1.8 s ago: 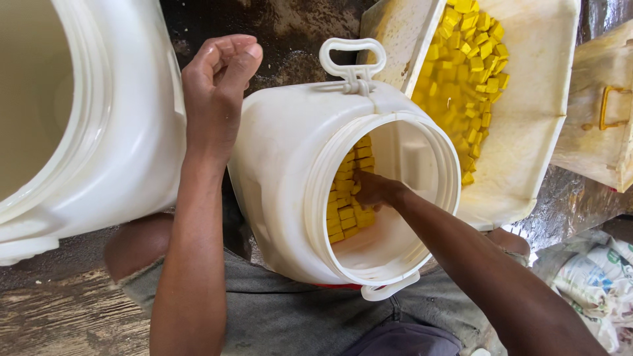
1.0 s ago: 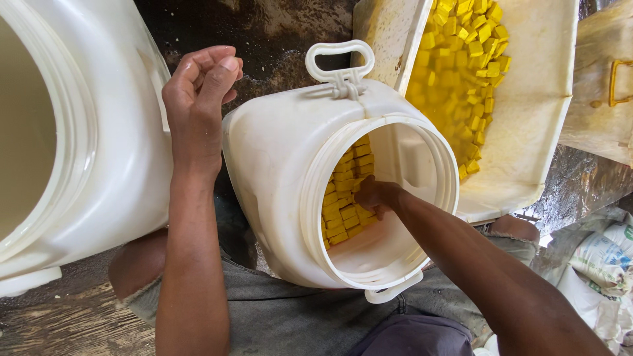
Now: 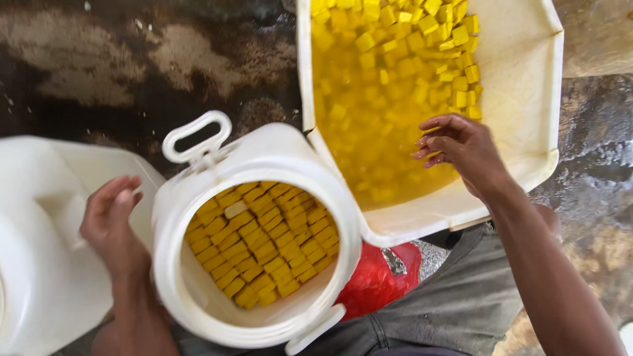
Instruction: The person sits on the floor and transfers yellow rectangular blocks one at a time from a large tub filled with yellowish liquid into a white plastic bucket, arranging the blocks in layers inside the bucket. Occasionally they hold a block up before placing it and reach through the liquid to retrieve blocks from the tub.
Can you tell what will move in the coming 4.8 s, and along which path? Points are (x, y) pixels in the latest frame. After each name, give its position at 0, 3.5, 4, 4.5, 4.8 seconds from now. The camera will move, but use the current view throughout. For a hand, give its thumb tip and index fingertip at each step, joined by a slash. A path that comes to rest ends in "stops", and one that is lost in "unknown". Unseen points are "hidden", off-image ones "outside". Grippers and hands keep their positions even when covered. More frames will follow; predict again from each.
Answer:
handful of yellow blocks: hidden (423, 146) (422, 133) (409, 141) (411, 138)
right hand: (431, 140)/(424, 129) (423, 159)/(415, 140) (416, 151)/(414, 126) (396, 147)/(419, 125) (397, 139)/(421, 129)

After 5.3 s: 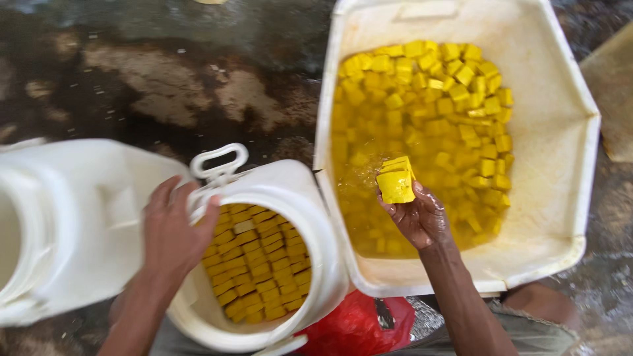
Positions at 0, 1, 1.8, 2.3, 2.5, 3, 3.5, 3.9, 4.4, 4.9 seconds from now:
handful of yellow blocks: (396, 181) (284, 250) (281, 256) (281, 230) (297, 218) hidden hidden hidden hidden hidden
left hand: (214, 199)/(194, 182) (238, 250)/(274, 234) (277, 258)/(285, 244) (290, 234)/(312, 217) (284, 229)/(310, 217) (286, 233)/(313, 211) (283, 246)/(317, 219) (295, 251)/(324, 222) (303, 248)/(320, 222) (319, 246)/(321, 225)
right hand: (418, 182)/(393, 168) (278, 271)/(299, 229) (267, 280)/(267, 221) (293, 249)/(275, 208) (306, 236)/(300, 195) (309, 226)/(311, 187) (306, 227)/(314, 181) (311, 231)/(314, 190) (316, 229)/(319, 187) (306, 214)/(304, 194)

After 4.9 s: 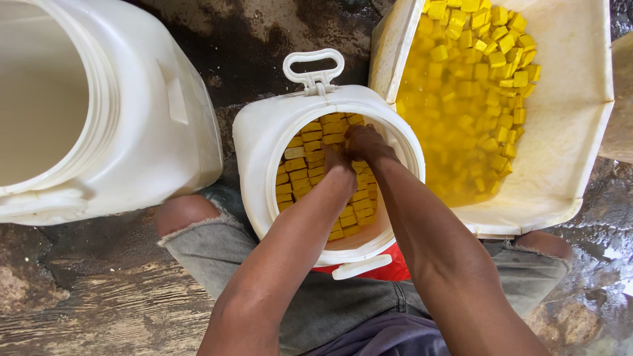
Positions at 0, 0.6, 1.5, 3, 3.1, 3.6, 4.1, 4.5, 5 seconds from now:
left hand: (349, 187)/(348, 168) (347, 187)/(348, 170) (352, 192)/(356, 167) (320, 187)/(319, 171) (322, 187)/(321, 172) (327, 191)/(325, 175) (329, 188)/(326, 173) stops
right hand: (345, 154)/(342, 133) (342, 167)/(360, 149) (408, 150)/(399, 137) (394, 158)/(397, 158) (391, 160)/(396, 163) (380, 172)/(387, 176) (388, 170)/(398, 169) (382, 162)/(401, 158) (378, 165)/(405, 158)

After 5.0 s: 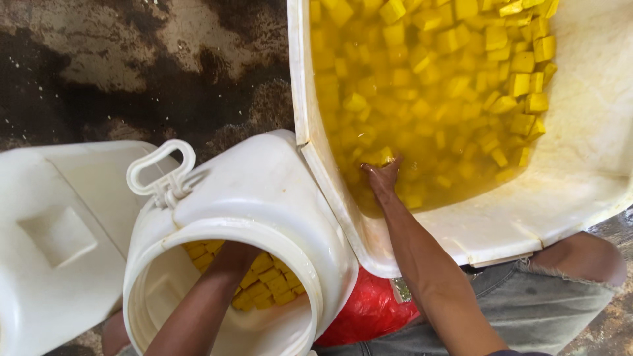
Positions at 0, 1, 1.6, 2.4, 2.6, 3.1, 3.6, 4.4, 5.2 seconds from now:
handful of yellow blocks: (379, 157) (368, 161) (349, 254) (344, 301) (344, 302) (340, 330) (330, 335) (321, 317) outside
left hand: (291, 223)/(288, 201) (282, 250)/(263, 224) (296, 223)/(325, 193) (307, 253)/(319, 212) (303, 253)/(314, 213) (274, 271)/(312, 239) (258, 263)/(351, 266) (219, 271)/(350, 280) outside
right hand: (359, 161)/(392, 141) (360, 151)/(364, 137) (348, 298)/(363, 251) outside outside outside outside outside/(300, 258) outside/(309, 337)

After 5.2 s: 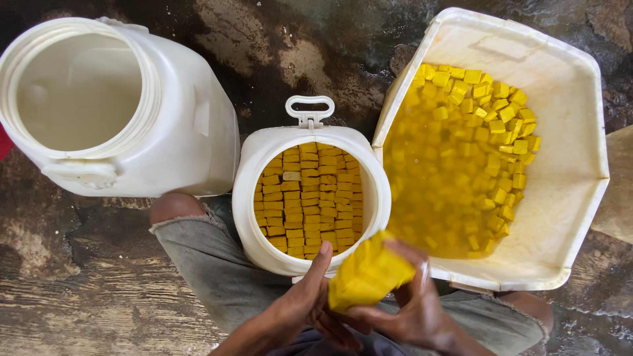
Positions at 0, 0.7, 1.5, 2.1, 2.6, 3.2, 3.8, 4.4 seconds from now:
handful of yellow blocks: (369, 272) (351, 172) hidden hidden hidden hidden hidden hidden
left hand: (327, 248)/(367, 291) (306, 159)/(347, 156) (300, 149)/(311, 135) (307, 161)/(316, 152) (324, 167)/(329, 151) (358, 162)/(358, 147) (356, 165)/(357, 152) (327, 163)/(334, 146)
right hand: (357, 310)/(388, 241) (349, 203)/(342, 158) (320, 149)/(332, 126) (322, 155)/(330, 140) (328, 161)/(338, 147) (326, 157)/(342, 142) (313, 160)/(340, 145) (307, 253)/(310, 246)

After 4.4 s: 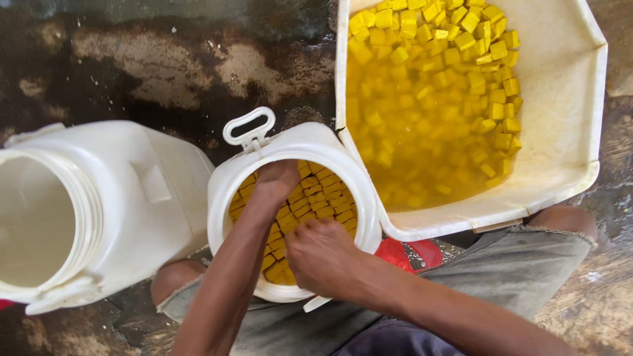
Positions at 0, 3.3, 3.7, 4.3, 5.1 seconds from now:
handful of yellow blocks: hidden (421, 85) (417, 96) (437, 106) hidden
right hand: (300, 260)/(302, 251) (412, 95)/(426, 74) (412, 112)/(410, 86) (453, 105)/(436, 93) (338, 199)/(323, 174)

